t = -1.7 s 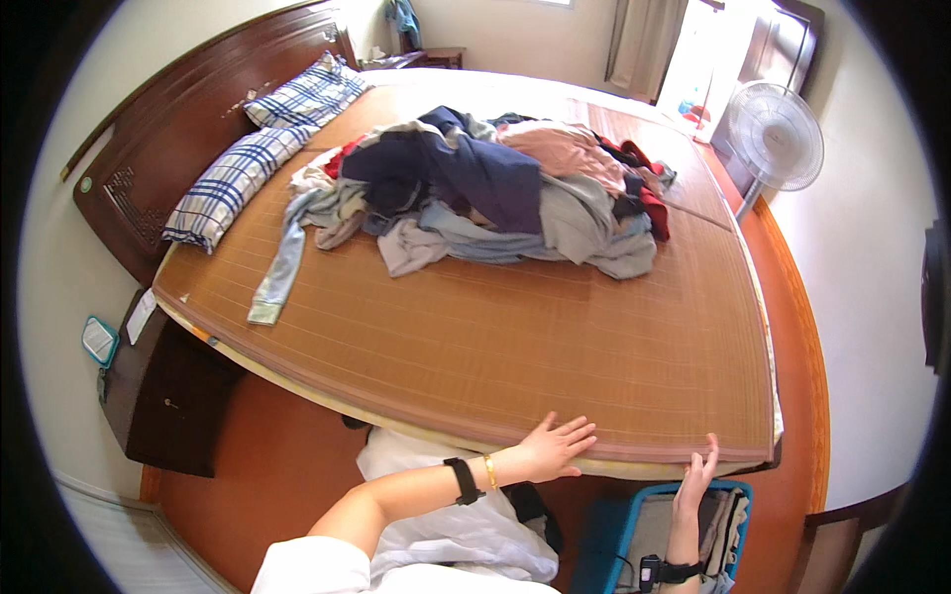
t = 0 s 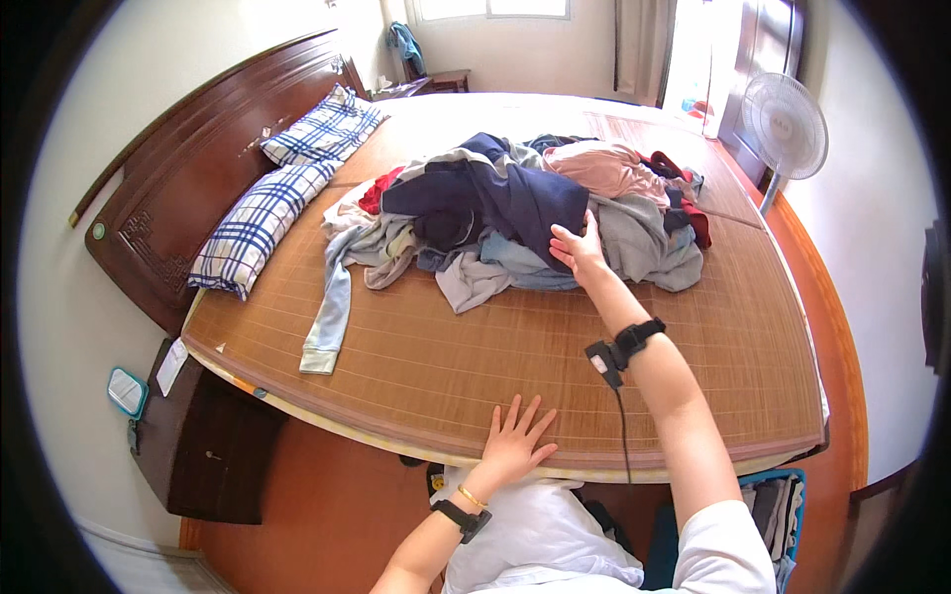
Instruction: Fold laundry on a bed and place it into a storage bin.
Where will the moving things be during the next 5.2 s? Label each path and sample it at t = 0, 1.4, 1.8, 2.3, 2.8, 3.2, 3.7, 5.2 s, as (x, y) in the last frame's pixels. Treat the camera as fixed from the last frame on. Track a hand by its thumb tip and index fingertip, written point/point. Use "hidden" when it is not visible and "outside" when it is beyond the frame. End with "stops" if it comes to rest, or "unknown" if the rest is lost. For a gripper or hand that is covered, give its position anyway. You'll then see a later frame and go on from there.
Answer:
navy and grey zip jacket: (498, 198) (482, 417) (482, 427) (588, 412) (573, 425) (579, 426) (576, 424) (575, 413)
left hand: (554, 448)/(552, 411) (351, 452)/(346, 445) (428, 437)/(384, 403) (474, 474)/(481, 441) (440, 532)/(435, 527) (433, 428)/(430, 423) (537, 417)/(524, 359) (524, 417)/(533, 370)
right hand: (551, 229)/(581, 213) (608, 429)/(605, 422) (563, 422)/(564, 380) (706, 378)/(725, 336) (676, 435)/(683, 406) (727, 444)/(726, 430) (635, 370)/(639, 326) (667, 398)/(661, 397)

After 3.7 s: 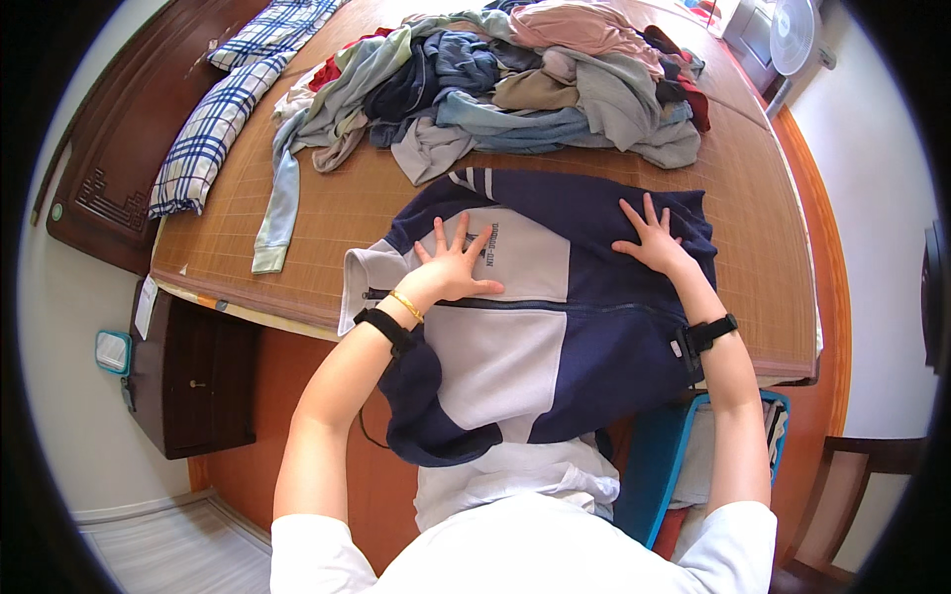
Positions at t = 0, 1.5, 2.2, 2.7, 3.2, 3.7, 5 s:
navy and grey zip jacket: (547, 304) (545, 293) (527, 287) (531, 288) (543, 288) (537, 288) (539, 300)
left hand: (502, 296)/(486, 230) (484, 296)/(494, 242) (462, 442)/(469, 432) (458, 441)/(465, 431) (455, 444)/(462, 427) (467, 443)/(475, 428) (375, 415)/(385, 405)
right hand: (615, 247)/(620, 198) (650, 284)/(643, 281) (609, 502)/(604, 507) (609, 502)/(606, 508) (596, 537)/(596, 548) (612, 535)/(611, 540) (645, 400)/(641, 387)

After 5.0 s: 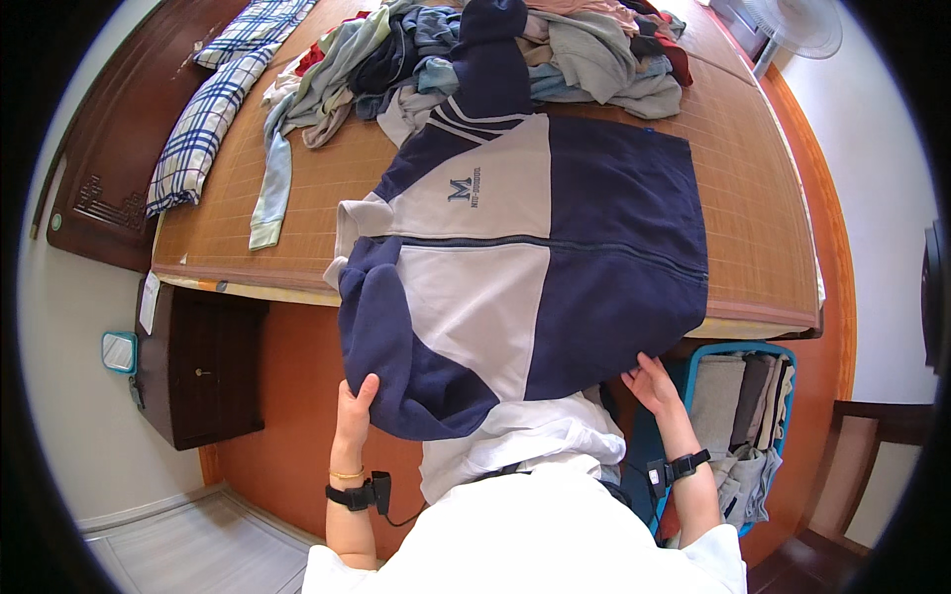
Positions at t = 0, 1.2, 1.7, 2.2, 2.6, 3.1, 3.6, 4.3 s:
navy and grey zip jacket: (528, 252) (524, 207) (535, 210) (541, 225) (495, 215) (439, 222) (444, 214) (486, 216)
left hand: (370, 374)/(381, 366) (406, 245)/(389, 201) (369, 269)/(358, 255) (356, 247)/(346, 229) (369, 254)/(338, 232) (349, 305)/(338, 299) (332, 263)/(324, 255) (401, 242)/(383, 234)
right hand: (645, 353)/(640, 341) (691, 272)/(702, 248) (720, 236)/(724, 215) (697, 202)/(692, 194) (505, 181)/(493, 172) (447, 212)/(430, 203) (438, 170)/(427, 160) (454, 221)/(449, 211)

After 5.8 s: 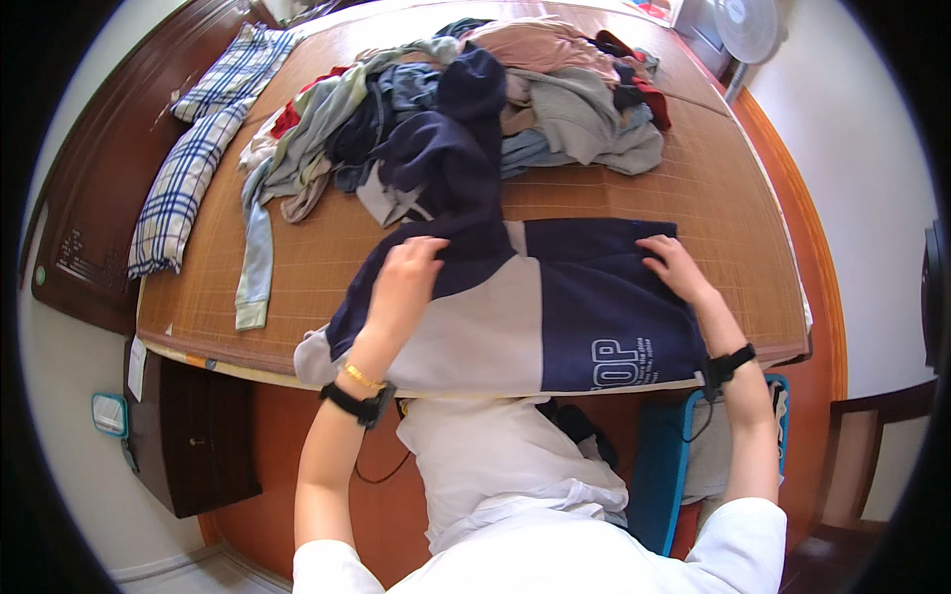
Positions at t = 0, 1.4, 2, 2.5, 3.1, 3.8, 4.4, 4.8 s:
navy and grey zip jacket: (513, 297) (533, 301) (526, 304) (522, 306) (509, 303) (470, 301) (518, 312) (548, 304)
left hand: (436, 266)/(442, 244) (517, 399)/(535, 368) (631, 363)/(651, 336) (548, 282)/(559, 247) (450, 315)/(452, 274) (427, 319)/(423, 283) (407, 308)/(404, 297) (414, 284)/(421, 274)
right hand: (645, 262)/(638, 245) (689, 359)/(688, 341) (684, 259)/(675, 239) (626, 282)/(620, 248) (597, 262)/(598, 247) (499, 140)/(476, 132) (693, 300)/(701, 273) (684, 296)/(695, 267)

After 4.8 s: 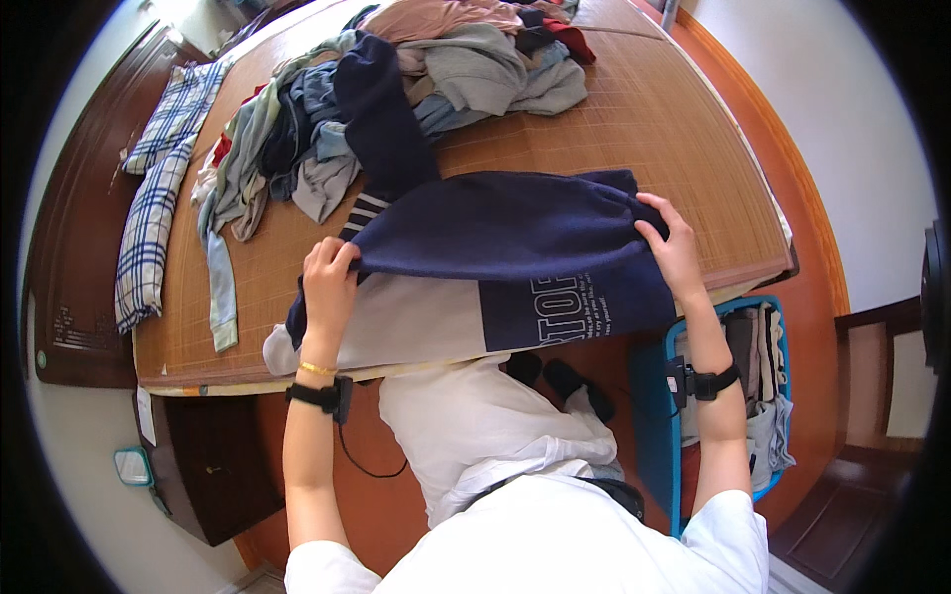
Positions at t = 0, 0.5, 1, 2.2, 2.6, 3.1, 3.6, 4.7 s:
navy and grey zip jacket: (483, 260) (497, 265) (470, 266) (433, 274) (457, 276) (479, 269) (504, 260) (469, 269)
left hand: (354, 268)/(357, 257) (500, 245)/(508, 209) (492, 240)/(482, 201) (454, 281)/(439, 246) (379, 265)/(379, 237) (368, 262)/(377, 246) (349, 275)/(351, 266) (540, 263)/(538, 219)
right hand: (636, 226)/(641, 193) (563, 250)/(567, 214) (577, 251)/(582, 216) (565, 136)/(552, 148) (612, 248)/(626, 207) (608, 239)/(608, 214) (635, 248)/(650, 215) (564, 247)/(574, 211)

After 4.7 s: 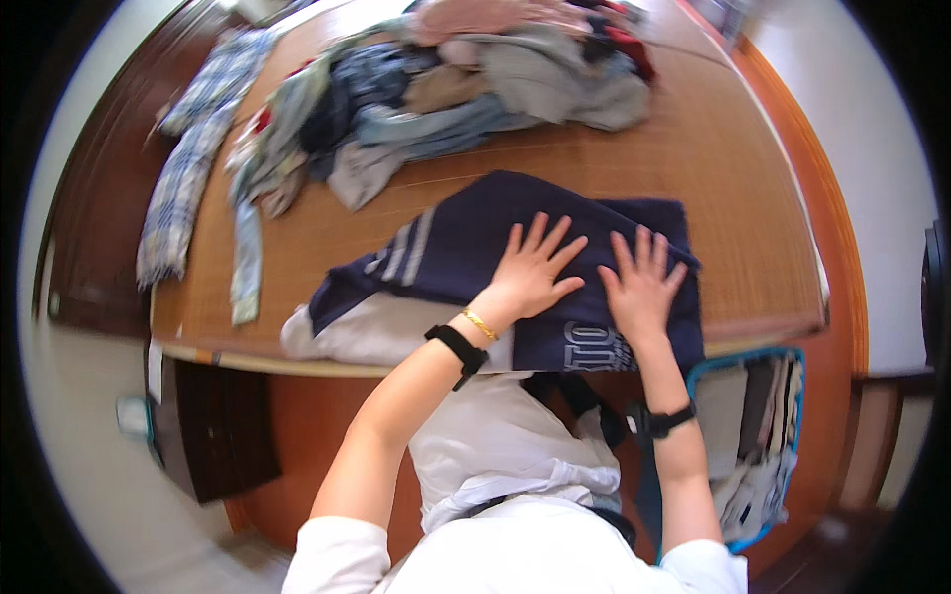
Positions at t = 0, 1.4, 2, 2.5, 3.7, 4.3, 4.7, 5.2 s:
navy and grey zip jacket: (505, 279) (491, 290) (493, 289) (545, 278) (605, 278) stops
left hand: (578, 285)/(582, 239) (380, 323)/(355, 288) (398, 331)/(365, 320) (476, 349)/(452, 335) (541, 362)/(551, 305) unknown
right hand: (605, 271)/(620, 236) (402, 345)/(391, 309) (391, 343)/(410, 298) (475, 313)/(482, 286) (548, 285)/(546, 269) (596, 554)/(601, 528) (597, 521)/(597, 517) (589, 503)/(592, 501)

